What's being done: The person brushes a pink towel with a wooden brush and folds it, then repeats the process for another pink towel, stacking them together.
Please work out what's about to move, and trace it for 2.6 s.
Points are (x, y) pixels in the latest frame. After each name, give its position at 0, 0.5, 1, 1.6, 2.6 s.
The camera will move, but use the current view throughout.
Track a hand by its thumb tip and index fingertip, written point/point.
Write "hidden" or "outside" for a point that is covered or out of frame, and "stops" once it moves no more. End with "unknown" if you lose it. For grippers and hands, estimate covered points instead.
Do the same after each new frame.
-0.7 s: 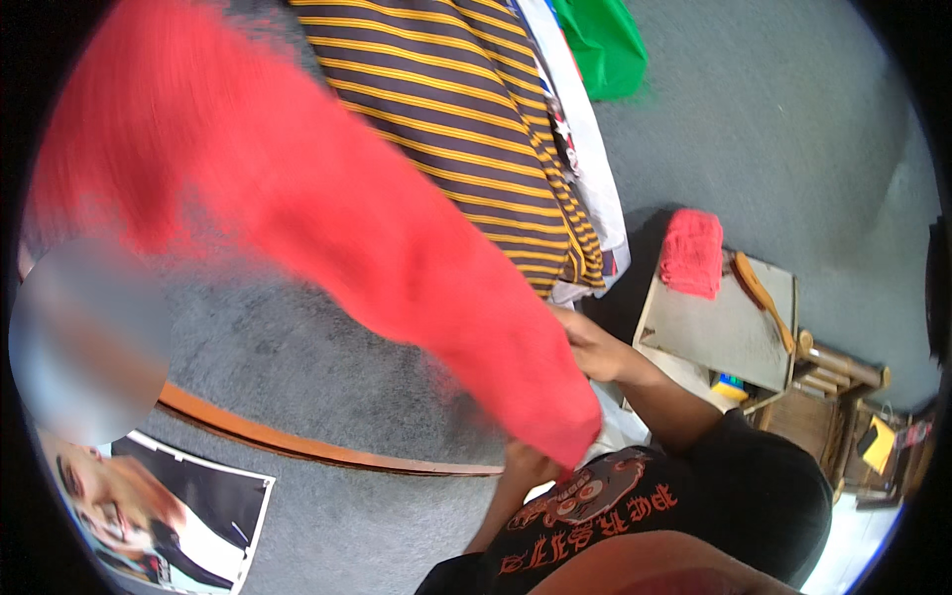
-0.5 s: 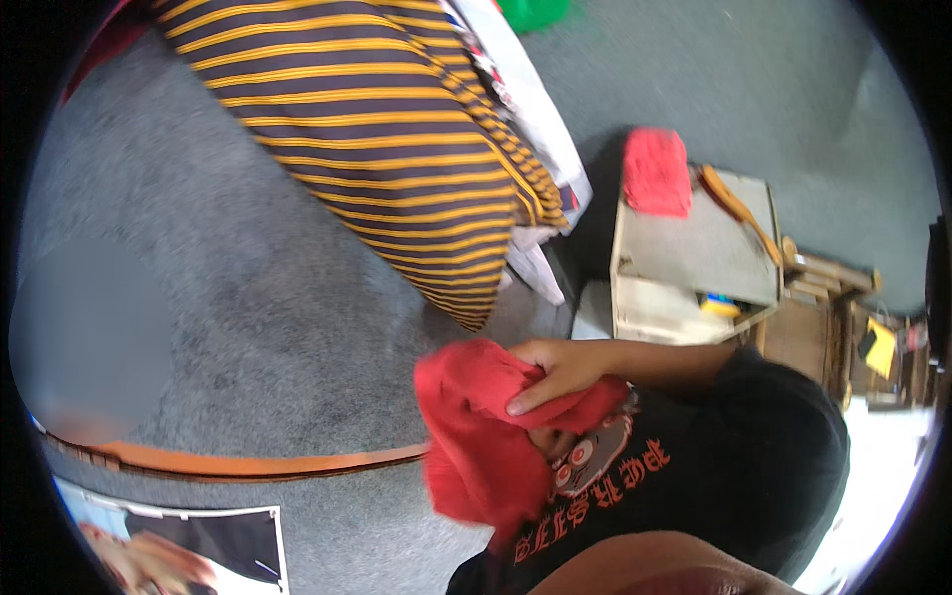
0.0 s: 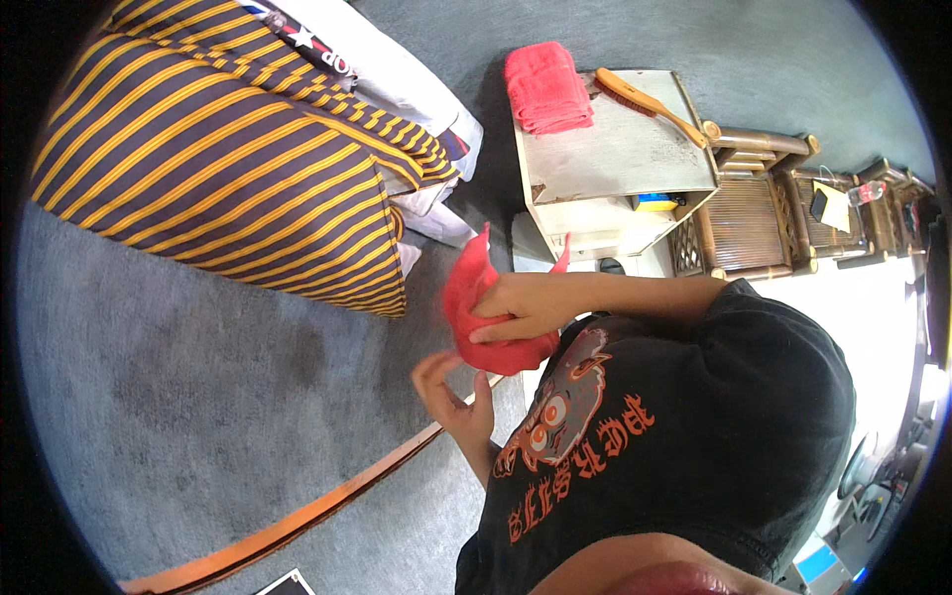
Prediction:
pink towel: (491, 320) (572, 318) (631, 252) (674, 204) (625, 161)
left hand: (480, 371)/(456, 356) (555, 310)/(536, 314) (547, 264)/(522, 271) (571, 244)/(558, 240) (545, 133)/(538, 133)
right hand: (482, 348)/(504, 326) (562, 321)/(574, 301) (698, 232)/(714, 221) (760, 169)/(774, 167) (633, 115)/(642, 93)

